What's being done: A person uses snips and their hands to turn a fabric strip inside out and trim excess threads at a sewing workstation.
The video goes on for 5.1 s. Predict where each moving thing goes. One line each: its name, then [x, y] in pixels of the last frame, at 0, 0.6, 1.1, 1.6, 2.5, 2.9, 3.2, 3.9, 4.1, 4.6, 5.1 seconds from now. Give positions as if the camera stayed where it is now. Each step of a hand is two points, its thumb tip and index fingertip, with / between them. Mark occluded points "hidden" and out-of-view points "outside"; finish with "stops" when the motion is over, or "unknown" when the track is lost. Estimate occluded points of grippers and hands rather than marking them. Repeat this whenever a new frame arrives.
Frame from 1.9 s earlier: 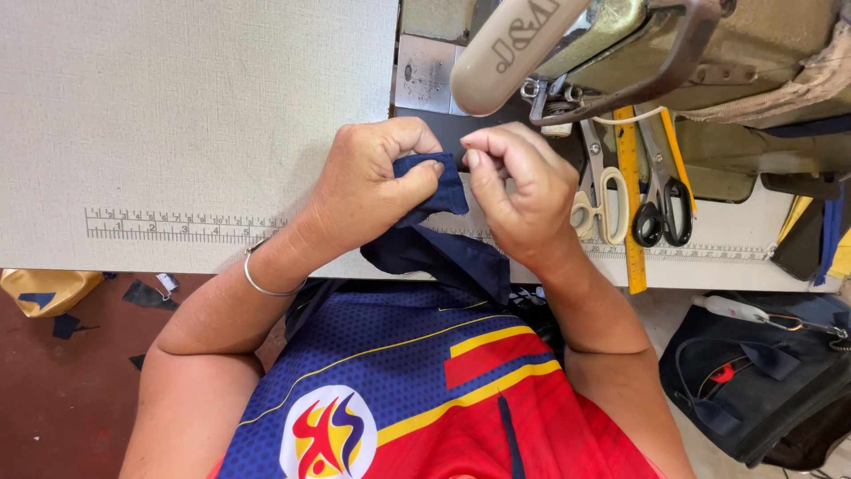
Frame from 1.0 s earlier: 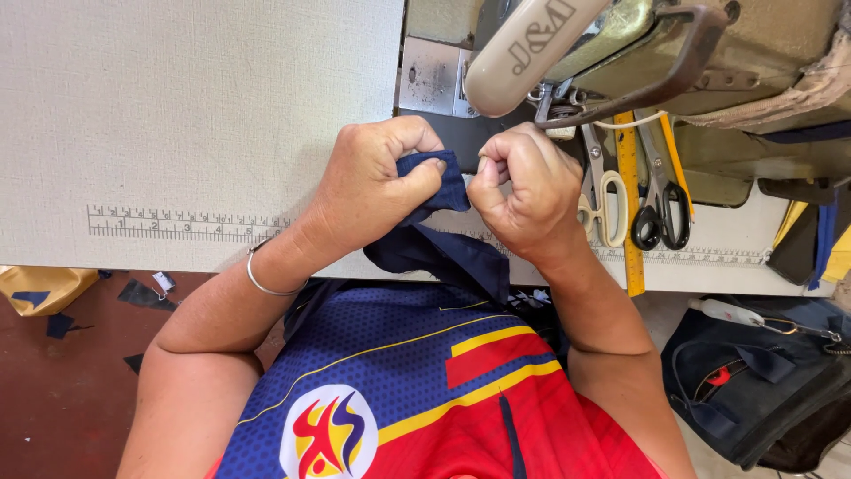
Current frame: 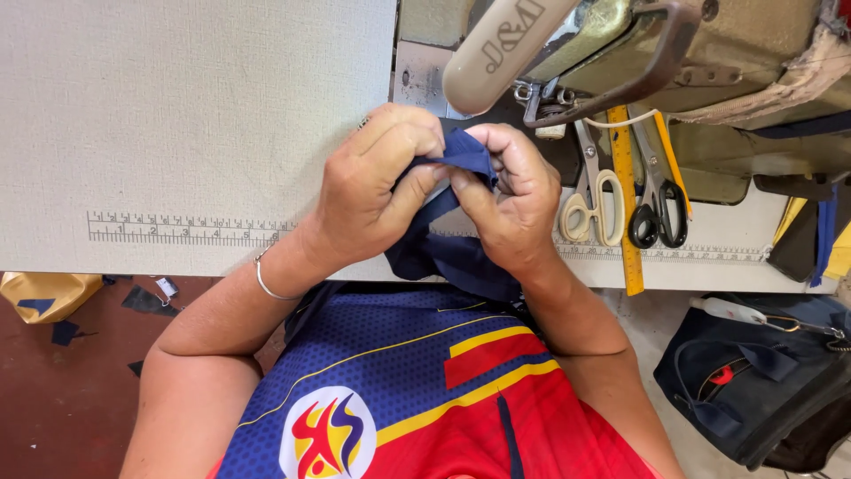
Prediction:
navy fabric strip with white interfacing: [439, 220] [441, 220] [433, 204] [440, 194] [474, 184] [471, 201] [462, 195] [436, 209] [436, 211] [415, 214] [405, 220]
red and black thread snips: hidden [542, 176] [542, 176] [542, 176] [542, 176] [542, 176] hidden hidden hidden hidden [508, 175]
left hand: [438, 157]/[436, 155] [429, 140]/[425, 152] [438, 128]/[431, 141] [434, 127]/[440, 137] [487, 262]/[496, 218] [463, 171]/[451, 173] [446, 165]/[427, 186] [440, 172]/[459, 177] [458, 160]/[469, 170] [435, 149]/[448, 158] [426, 143]/[438, 155]
right hand: [454, 166]/[464, 144] [445, 160]/[443, 159] [458, 180]/[444, 155] [457, 190]/[444, 165] [460, 151]/[464, 151] [482, 165]/[469, 165] [513, 198]/[487, 140] [477, 161]/[459, 167] [475, 161]/[458, 165] [478, 166]/[466, 160] [504, 175]/[499, 183]

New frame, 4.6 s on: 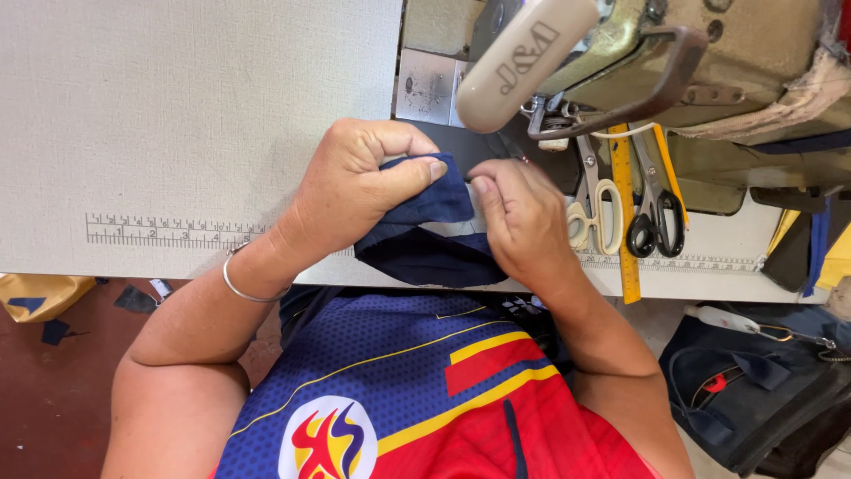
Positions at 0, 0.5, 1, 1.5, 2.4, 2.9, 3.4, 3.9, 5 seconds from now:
red and black thread snips: hidden [510, 185] [470, 204] [471, 204] [470, 206] [470, 205] [470, 205] [471, 207] [489, 198]
right hand: [481, 175]/[468, 169] [505, 184]/[501, 192] [461, 197]/[441, 184] [464, 196]/[444, 184] [465, 198]/[445, 187] [463, 196]/[444, 186] [464, 195]/[443, 190] [466, 199]/[444, 186] [480, 190]/[466, 171]

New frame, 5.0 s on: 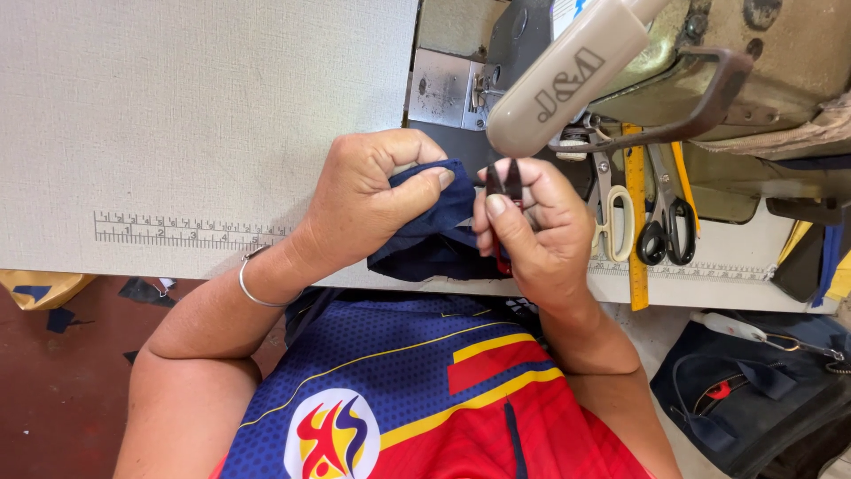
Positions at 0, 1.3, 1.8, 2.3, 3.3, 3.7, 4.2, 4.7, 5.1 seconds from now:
navy fabric strip with white interfacing: [428, 230] [459, 195] [442, 214] [444, 236] [425, 137] stops
red and black thread snips: [505, 208] [502, 193] [529, 216] [507, 186] [501, 199] [508, 222] [519, 216] [504, 215] [530, 215]
left hand: [444, 167]/[456, 182] [454, 184]/[432, 205] [449, 165]/[445, 182] [451, 180]/[455, 187] [436, 185]/[442, 196] stops
right hand: [494, 197]/[480, 176] [477, 171]/[471, 175] [490, 212]/[485, 219] [470, 177]/[470, 172] [469, 203]/[464, 213] [464, 184]/[464, 186] [471, 189]/[481, 196] [461, 184]/[465, 194] [478, 193]/[490, 206]

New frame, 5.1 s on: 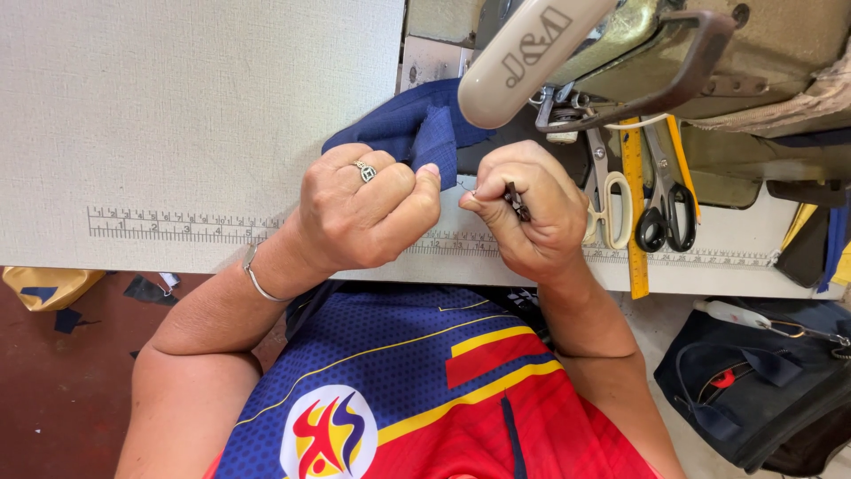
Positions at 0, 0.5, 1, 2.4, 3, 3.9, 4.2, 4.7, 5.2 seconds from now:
navy fabric strip with white interfacing: [416, 126] [441, 146] [440, 190] [451, 212] [431, 219] [454, 199] [432, 224] [450, 224] [397, 271]
red and black thread snips: [516, 202] [539, 164] hidden [560, 204] stops
left hand: [425, 175]/[431, 186] [423, 145]/[413, 147] [421, 152]/[410, 191] [432, 202]/[436, 195] [419, 165]/[417, 186] [457, 220]/[427, 187] [398, 177]/[409, 196] [435, 225]/[414, 241] [411, 193]/[402, 213]
right hand: [468, 183]/[481, 196] [522, 160]/[535, 163] [486, 221]/[505, 170] [463, 203]/[454, 178] [471, 215]/[451, 194] [467, 198]/[464, 177] [463, 204]/[472, 188] [475, 203]/[481, 158] [464, 210]/[471, 217]

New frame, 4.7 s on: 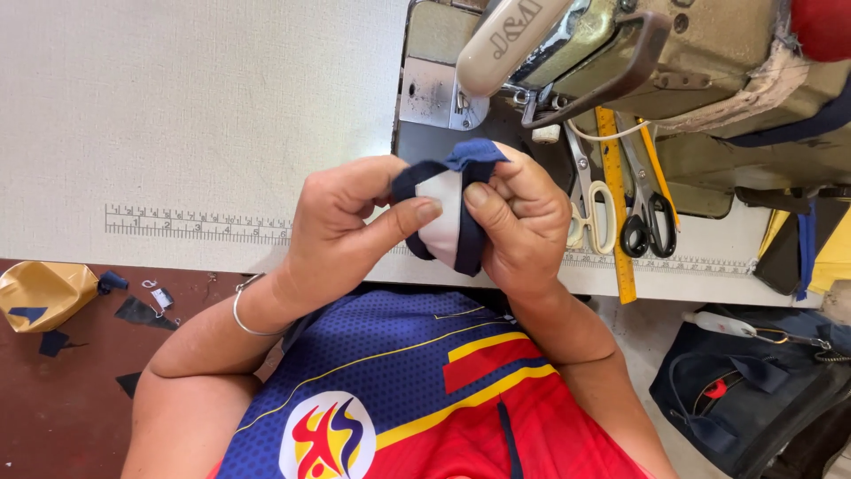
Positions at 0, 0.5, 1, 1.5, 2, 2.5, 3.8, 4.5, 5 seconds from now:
navy fabric strip with white interfacing: [448, 206] [399, 248] [394, 217] [392, 214] [392, 235] [387, 238] [393, 217] [402, 226] [403, 228]
red and black thread snips: [547, 187] [547, 187] [547, 187] [547, 187] [547, 187] [547, 187] [523, 169] [469, 196] [463, 175]
left hand: [434, 201]/[415, 219] [414, 171]/[405, 192] [414, 135]/[424, 121] [434, 131]/[439, 119] [433, 142]/[428, 149] [443, 152]/[418, 155] [427, 133]/[419, 152] [423, 138]/[426, 146] [430, 142]/[435, 150]
right hand: [471, 188]/[475, 150] [460, 190]/[467, 201] [465, 143]/[450, 156] [457, 150]/[451, 152] [451, 153]/[444, 170] [450, 153]/[444, 169] [506, 156]/[515, 140] [466, 204]/[459, 195] [461, 184]/[456, 172]

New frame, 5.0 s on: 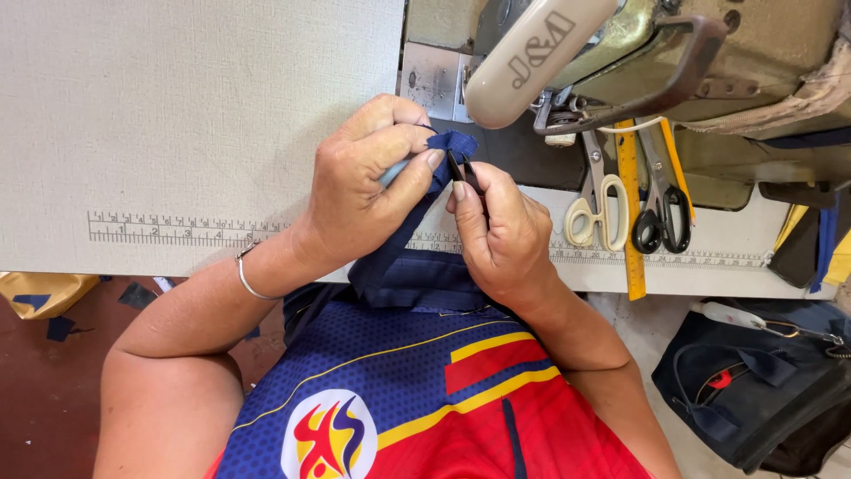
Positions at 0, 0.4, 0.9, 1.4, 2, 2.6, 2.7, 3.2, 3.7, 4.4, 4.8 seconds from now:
navy fabric strip with white interfacing: [402, 239] [403, 238] [402, 242] [405, 238] [405, 233] [400, 230] [398, 229] [402, 221] [395, 214] [405, 209] [403, 218]
red and black thread snips: [467, 181] [467, 178] [465, 172] [518, 187] [514, 174] [523, 161] [517, 166] [511, 167] [507, 156] [472, 210] [456, 178]
left hand: [430, 147]/[435, 155] [433, 147]/[439, 158] [440, 156]/[443, 167] [441, 160]/[437, 175] [432, 153]/[422, 166] [412, 133]/[408, 159] [423, 139]/[413, 165] [428, 134]/[382, 160] [419, 130]/[416, 141] [412, 112]/[429, 106] [423, 132]/[436, 147]
right hand: [464, 189]/[458, 175] [466, 189]/[461, 174] [458, 184]/[463, 158] [480, 179]/[480, 133] [478, 164]/[472, 165] [488, 152]/[480, 154] [481, 153]/[472, 162] [479, 157]/[470, 154] [477, 143]/[466, 141] [459, 209]/[434, 194] [442, 187]/[421, 182]

